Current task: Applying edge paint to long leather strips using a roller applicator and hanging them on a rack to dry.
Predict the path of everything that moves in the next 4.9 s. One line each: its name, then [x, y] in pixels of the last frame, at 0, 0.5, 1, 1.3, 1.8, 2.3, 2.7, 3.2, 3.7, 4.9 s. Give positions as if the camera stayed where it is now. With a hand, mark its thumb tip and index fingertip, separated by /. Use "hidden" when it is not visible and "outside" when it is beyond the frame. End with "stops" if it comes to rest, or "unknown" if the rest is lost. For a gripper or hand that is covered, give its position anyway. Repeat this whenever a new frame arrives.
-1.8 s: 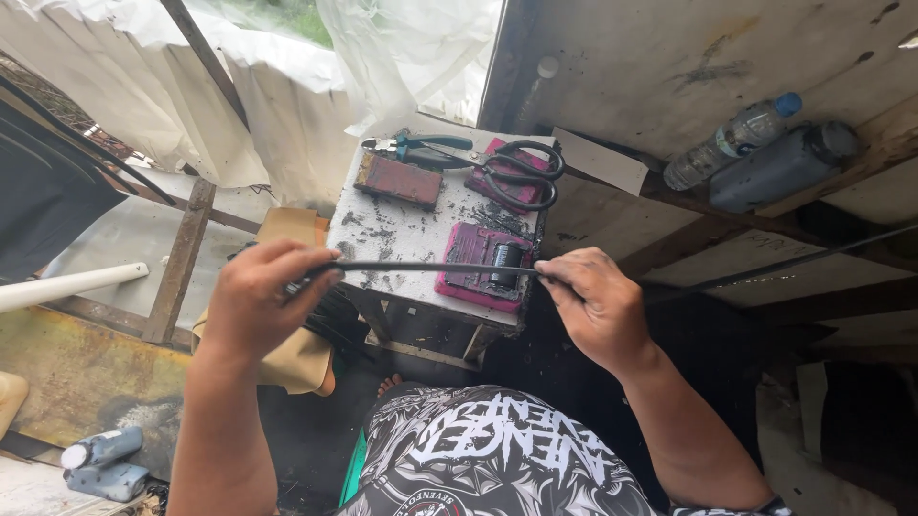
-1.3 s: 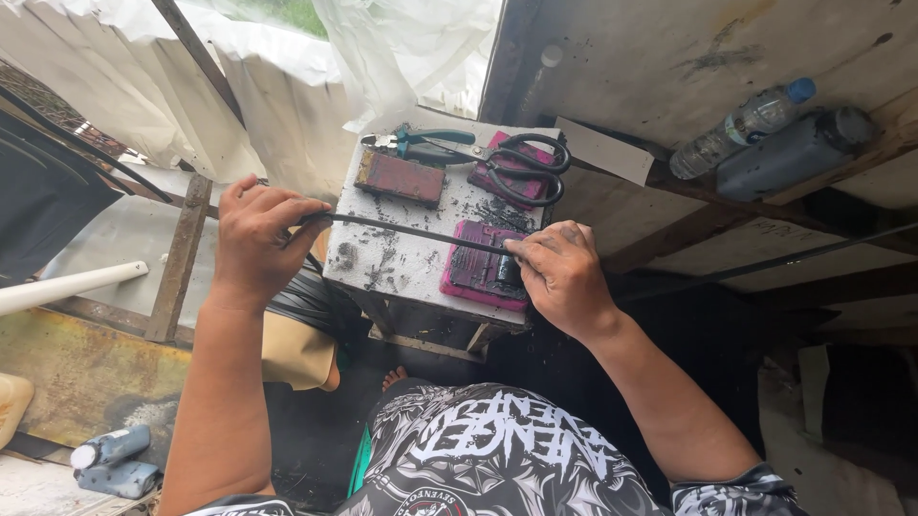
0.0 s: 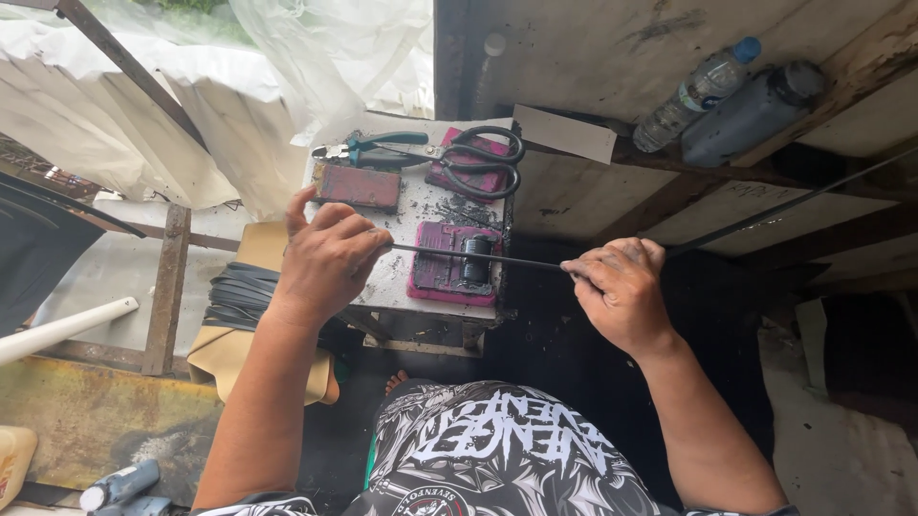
long black leather strip: [480, 258] [523, 262] [538, 273] [518, 275] [440, 249] [425, 254] [482, 262] [531, 268] [519, 283] [487, 270]
left hand: [383, 246]/[386, 240] [435, 250]/[445, 245] [464, 259]/[468, 255] [479, 270]/[483, 266] [393, 251]/[398, 236] [364, 248]/[368, 244] [420, 256]/[423, 253] [475, 263]/[478, 257] [491, 270]/[492, 264] [419, 259]/[423, 260]
right hand: [579, 268]/[566, 270] [636, 281]/[624, 279] [654, 286]/[639, 275] [580, 283]/[565, 272] [508, 254]/[489, 254] [496, 260]/[478, 261] [555, 272]/[539, 272] [604, 280]/[593, 276] [559, 282]/[538, 276] [569, 277]/[550, 277]

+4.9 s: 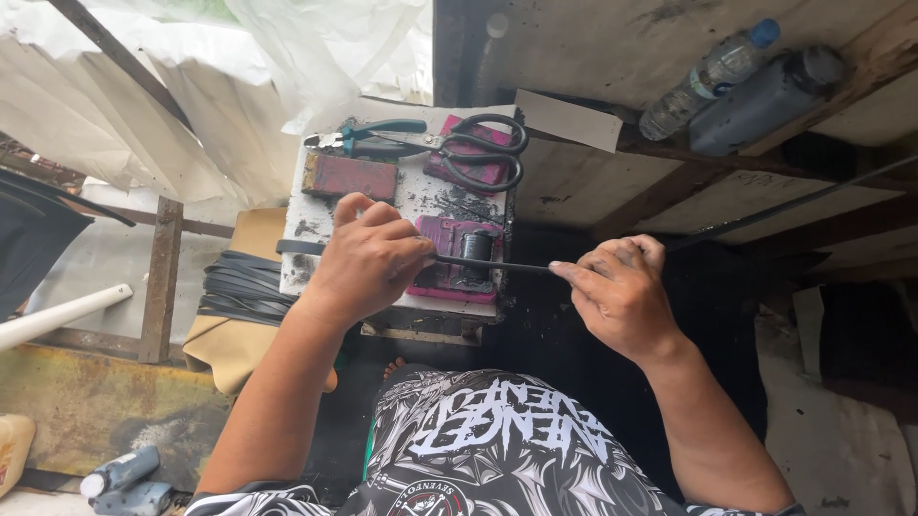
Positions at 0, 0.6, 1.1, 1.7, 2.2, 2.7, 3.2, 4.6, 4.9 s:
long black leather strip: [492, 265] [539, 276] [531, 278] [426, 254] [471, 261] [536, 271] [538, 275] [454, 248] [508, 256]
left hand: [422, 254]/[426, 255] [480, 262]/[479, 260] [504, 265]/[506, 258] [349, 249]/[355, 240] [400, 250]/[403, 250] [464, 259]/[467, 256] [481, 257]/[481, 255] [374, 240]/[377, 239] [429, 245]/[429, 247]
right hand: [577, 273]/[558, 272] [618, 285]/[606, 279] [576, 274]/[550, 265] [512, 266]/[485, 260] [559, 273]/[535, 268] [625, 287]/[602, 285] [620, 285]/[595, 281] [548, 262]/[528, 258] [604, 273]/[584, 270]

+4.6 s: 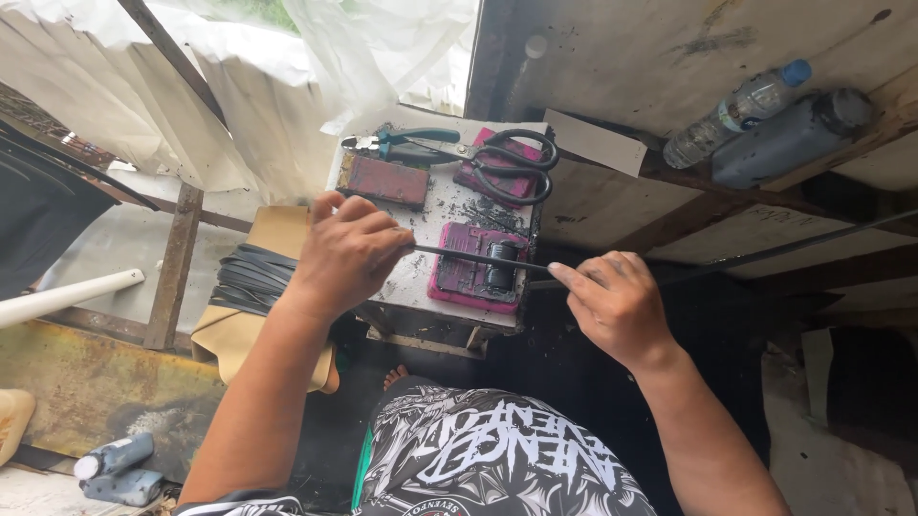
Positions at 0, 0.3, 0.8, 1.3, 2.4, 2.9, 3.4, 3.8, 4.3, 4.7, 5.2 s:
long black leather strip: [482, 258] [535, 270] [575, 281] [573, 281] [455, 252] [516, 269] [563, 275] [570, 280] [556, 273] [481, 252] [440, 240]
left hand: [405, 244]/[408, 243] [458, 253]/[459, 255] [505, 264]/[502, 265] [525, 264]/[524, 259] [376, 237]/[382, 234] [438, 250]/[441, 251] [488, 261]/[489, 259] [502, 254]/[504, 249] [528, 254]/[528, 247] [408, 243]/[414, 226] [332, 235]/[336, 225]
right hand: [574, 278]/[554, 273] [629, 294]/[609, 290] [667, 309]/[652, 301] [659, 299]/[632, 290] [543, 269]/[524, 264] [605, 292]/[586, 286] [649, 301]/[632, 293] [653, 302]/[635, 291] [595, 281]/[570, 269] [572, 271]/[554, 264] [566, 262]/[553, 263]

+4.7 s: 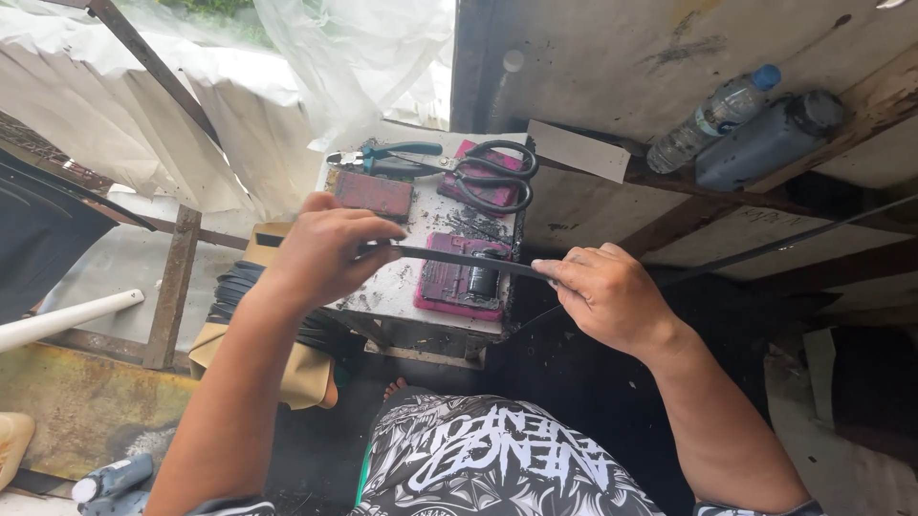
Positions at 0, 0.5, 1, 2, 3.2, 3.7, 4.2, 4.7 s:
long black leather strip: [468, 259] [428, 250] [409, 254] [518, 276] [580, 293] [604, 302] [667, 290] [689, 276]
left hand: [395, 253]/[401, 236] [322, 248]/[326, 237] [298, 242]/[301, 235] [411, 254]/[408, 255] [461, 271]/[461, 273] [478, 268]/[476, 275] [523, 283]/[523, 282] [498, 275]/[503, 282]
right hand: [557, 276]/[540, 270] [551, 267]/[539, 268] [529, 270]/[508, 266] [629, 300]/[613, 297] [699, 329]/[687, 316] [726, 340]/[716, 327] [793, 373]/[786, 356] [853, 355]/[856, 324]

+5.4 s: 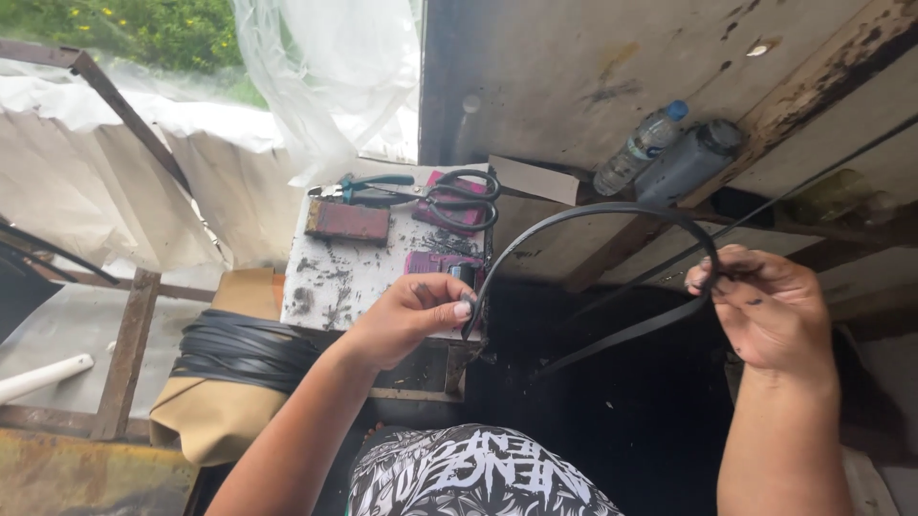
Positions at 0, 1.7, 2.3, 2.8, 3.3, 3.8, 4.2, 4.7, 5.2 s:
long black leather strip: [638, 209] [769, 435] outside outside outside outside outside outside outside
right hand: [721, 288]/[726, 258] [776, 457]/[780, 441] outside outside outside outside outside outside unknown

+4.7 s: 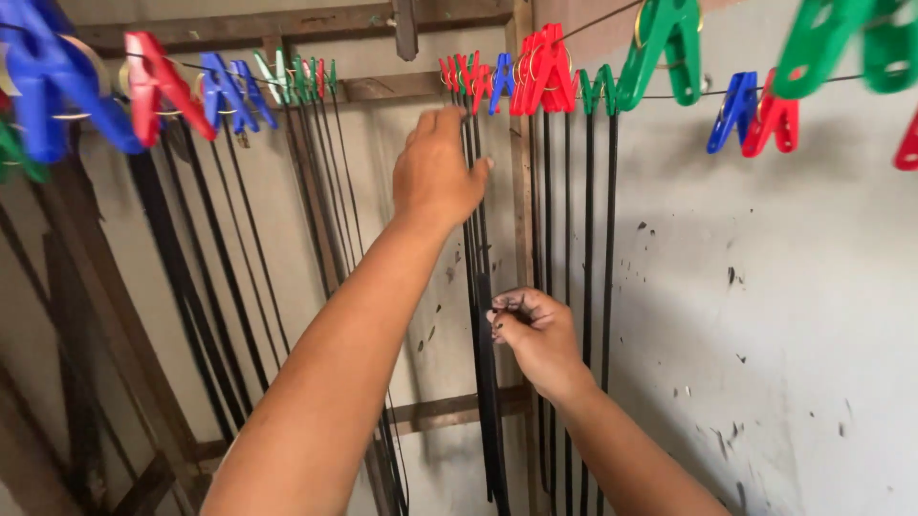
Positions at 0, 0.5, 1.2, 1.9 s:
long black leather strip: [491, 409] [508, 328] [525, 294] [528, 292]
red plastic clothespin: [479, 83] [498, 84] [496, 92] [499, 101]
left hand: [481, 166]/[460, 117] [484, 111]/[488, 81] [456, 79]/[474, 83] [464, 83]/[478, 87]
right hand: [497, 321]/[493, 308] [521, 248]/[524, 244] [527, 167]/[526, 154] [517, 146]/[518, 140]

